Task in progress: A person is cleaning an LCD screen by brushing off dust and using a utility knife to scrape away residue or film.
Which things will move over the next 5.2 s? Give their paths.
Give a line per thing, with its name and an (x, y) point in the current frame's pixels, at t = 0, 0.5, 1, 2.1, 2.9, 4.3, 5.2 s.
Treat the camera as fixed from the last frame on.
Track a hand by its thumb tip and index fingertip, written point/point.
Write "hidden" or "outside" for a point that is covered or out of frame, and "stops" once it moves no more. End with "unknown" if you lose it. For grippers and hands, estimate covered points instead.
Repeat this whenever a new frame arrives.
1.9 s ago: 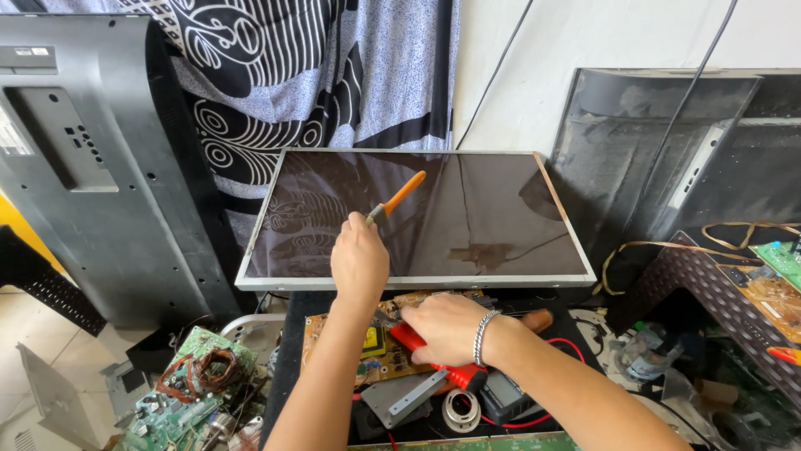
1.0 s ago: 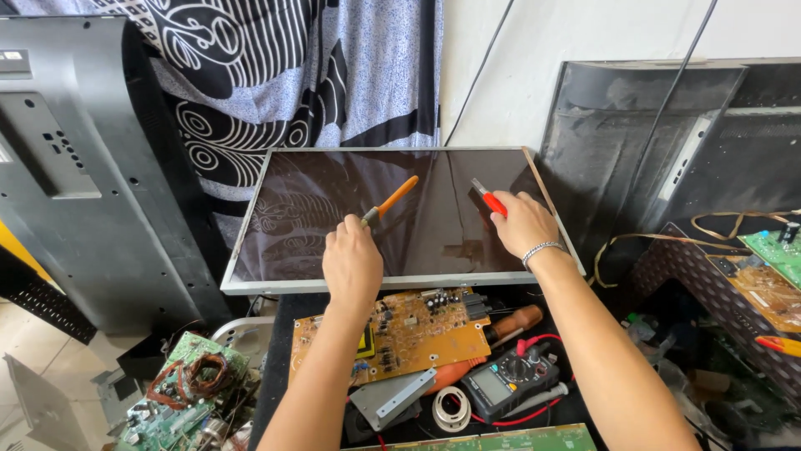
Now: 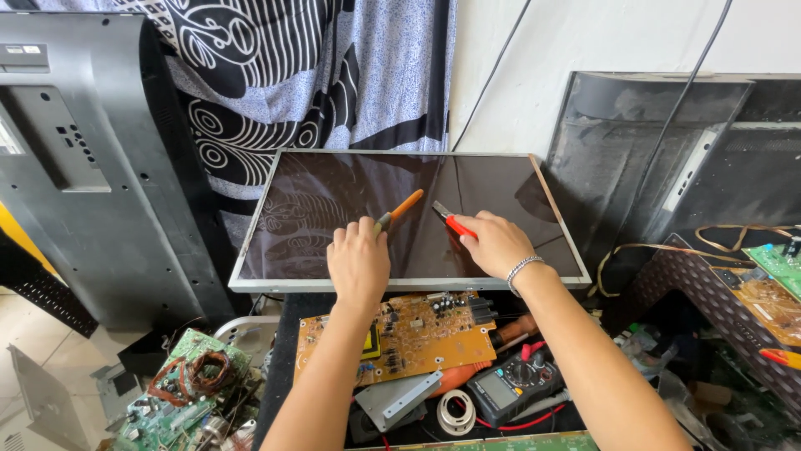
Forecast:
orange-handled paintbrush: (387, 218) (348, 223) (369, 227) (366, 221) (372, 225) (366, 222) (394, 228)
red utility knife: (459, 225) (450, 216) (427, 216) (446, 203) (464, 209) (455, 207) (434, 215)
left hand: (383, 239)/(370, 234) (337, 205)/(337, 196) (367, 219)/(351, 206) (381, 222)/(364, 213) (379, 230)/(367, 224) (370, 230)/(361, 221) (405, 237)/(393, 227)
right hand: (464, 237)/(455, 222) (449, 226)/(455, 206) (415, 255)/(422, 234) (436, 229)/(446, 206) (466, 226)/(467, 206) (463, 227)/(465, 203) (453, 235)/(447, 211)

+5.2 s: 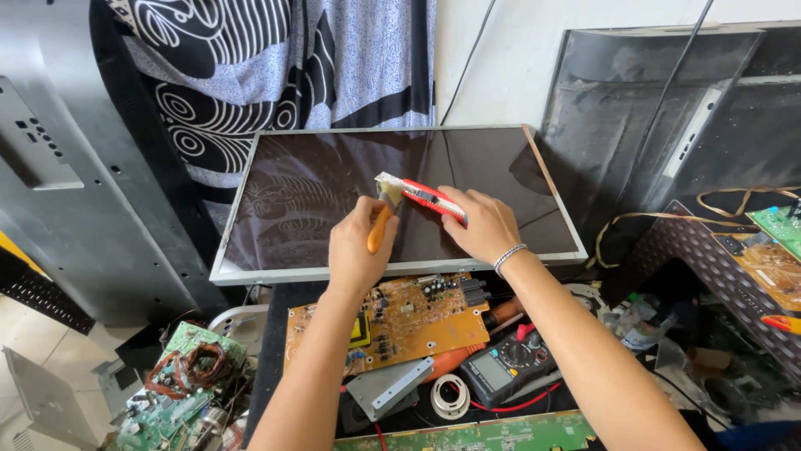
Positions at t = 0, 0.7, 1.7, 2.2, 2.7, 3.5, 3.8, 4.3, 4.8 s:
orange-handled paintbrush: (383, 213) (340, 207) (342, 207) (340, 205) (336, 207) (371, 211) (337, 205) stops
red utility knife: (425, 197) (461, 180) (462, 176) (454, 181) (447, 183) (428, 202) (444, 184) (441, 187) (429, 193)
left hand: (395, 222)/(382, 212) (353, 215)/(336, 207) (352, 217)/(338, 208) (352, 216)/(336, 207) (349, 216)/(332, 207) (383, 224)/(371, 210) (349, 216)/(333, 207) stops
right hand: (446, 217)/(439, 192) (464, 201)/(480, 182) (473, 192)/(484, 170) (460, 200)/(469, 176) (455, 202)/(465, 177) (444, 216)/(443, 191) (455, 203)/(462, 178) (451, 206)/(456, 182) (445, 212)/(447, 188)

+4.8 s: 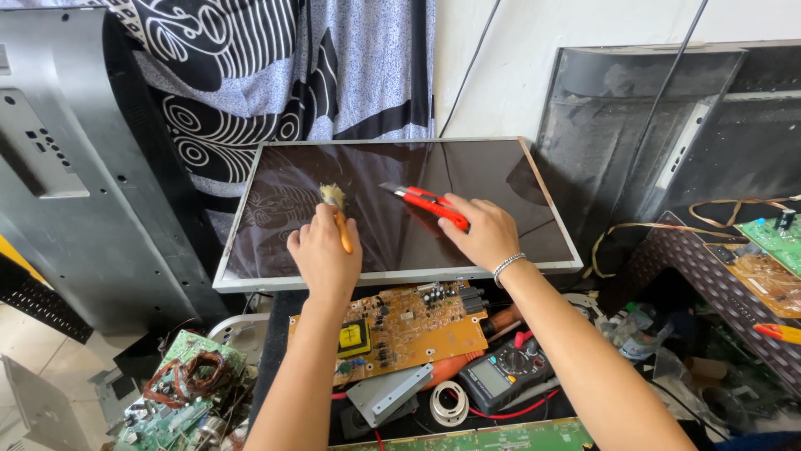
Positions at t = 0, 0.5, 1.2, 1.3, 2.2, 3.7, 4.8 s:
orange-handled paintbrush: (338, 215) (351, 217) (377, 222) (353, 217) (375, 224) (349, 215) (360, 214)
red utility knife: (428, 203) (427, 204) (437, 200) (450, 193) (421, 214) stops
left hand: (352, 227)/(336, 217) (363, 227)/(348, 218) (387, 231)/(375, 220) (362, 228)/(350, 218) (384, 236)/(381, 221) (360, 224)/(348, 218) (370, 220)/(361, 216)
right hand: (443, 222)/(446, 198) (442, 224)/(444, 200) (444, 218)/(448, 197) (455, 212)/(464, 193) (438, 228)/(435, 206) stops

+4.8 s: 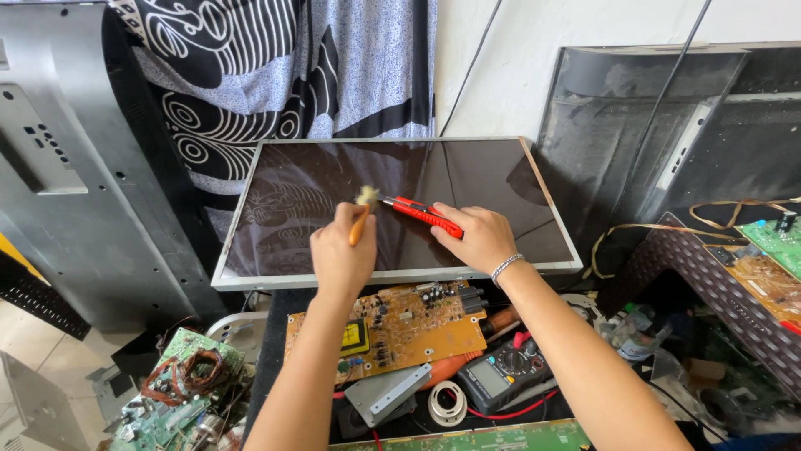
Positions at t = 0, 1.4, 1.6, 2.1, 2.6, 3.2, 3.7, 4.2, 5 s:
orange-handled paintbrush: (362, 214) (359, 212) (338, 210) (365, 214) (357, 212) (338, 209) (336, 210) (338, 210) (370, 217)
red utility knife: (422, 213) (419, 217) (415, 215) (424, 209) (429, 202) (408, 221) (426, 204) (418, 211) (429, 202)
left hand: (372, 220)/(362, 217) (366, 219)/(358, 214) (348, 220)/(338, 211) (377, 220)/(366, 216) (368, 214)/(360, 213) (348, 211)/(338, 210) (350, 214)/(337, 209) (354, 216)/(340, 209) (385, 219)/(372, 220)
right hand: (437, 230)/(434, 210) (434, 234)/(431, 213) (436, 231)/(433, 210) (439, 225)/(444, 201) (445, 220)/(457, 199) (430, 237)/(431, 211) (442, 224)/(449, 196) (436, 226)/(435, 207) (441, 222)/(452, 203)

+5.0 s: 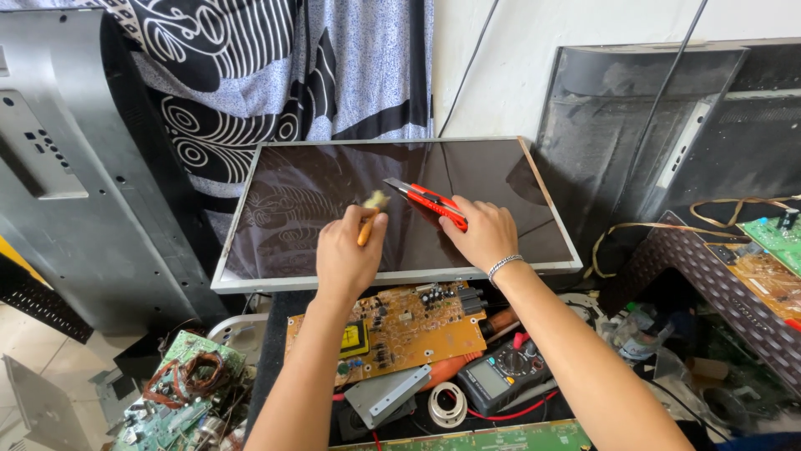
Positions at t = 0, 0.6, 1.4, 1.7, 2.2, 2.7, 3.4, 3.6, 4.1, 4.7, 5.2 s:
orange-handled paintbrush: (370, 217) (366, 213) (358, 213) (359, 213) (354, 213) (353, 212) (361, 214) (369, 217) (375, 220) (328, 212) (365, 215)
left hand: (385, 219)/(372, 220) (374, 216)/(367, 217) (370, 219)/(358, 212) (370, 220)/(360, 213) (366, 218)/(354, 212) (366, 218)/(355, 212) (373, 222)/(364, 214) (380, 224)/(372, 215) (389, 229)/(378, 218) (341, 225)/(328, 213) (376, 228)/(367, 213)
right hand: (441, 221)/(453, 202) (441, 224)/(446, 203) (432, 232)/(436, 210) (435, 228)/(439, 208) (436, 227)/(441, 207) (441, 222)/(451, 204) (435, 228)/(441, 208) (437, 228)/(442, 206) (435, 229)/(440, 208) (453, 213)/(469, 195) (445, 217)/(458, 200)

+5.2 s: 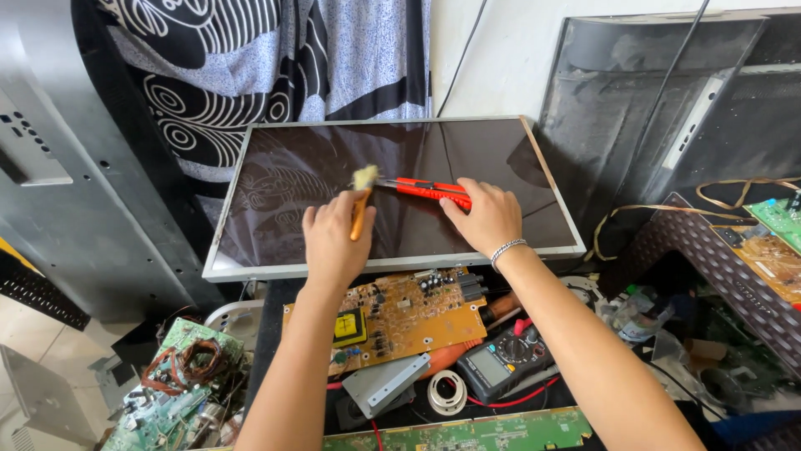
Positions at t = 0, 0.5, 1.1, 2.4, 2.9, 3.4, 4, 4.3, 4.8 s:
orange-handled paintbrush: (360, 200) (391, 214) (328, 208) (334, 206) (336, 201) (356, 206) (359, 208) (374, 212) (372, 208)
left hand: (372, 214)/(363, 199) (404, 226)/(397, 212) (347, 223)/(330, 207) (354, 222)/(332, 201) (353, 213)/(332, 198) (367, 218)/(356, 196) (367, 219)/(358, 197) (379, 226)/(375, 198) (381, 221)/(372, 199)
right hand: (443, 202)/(458, 183) (441, 203)/(458, 189) (441, 201)/(461, 190) (443, 207)/(455, 190) (449, 205)/(464, 188) (445, 207)/(448, 183) (447, 204)/(454, 181) (431, 214)/(435, 181) (447, 203)/(453, 185)

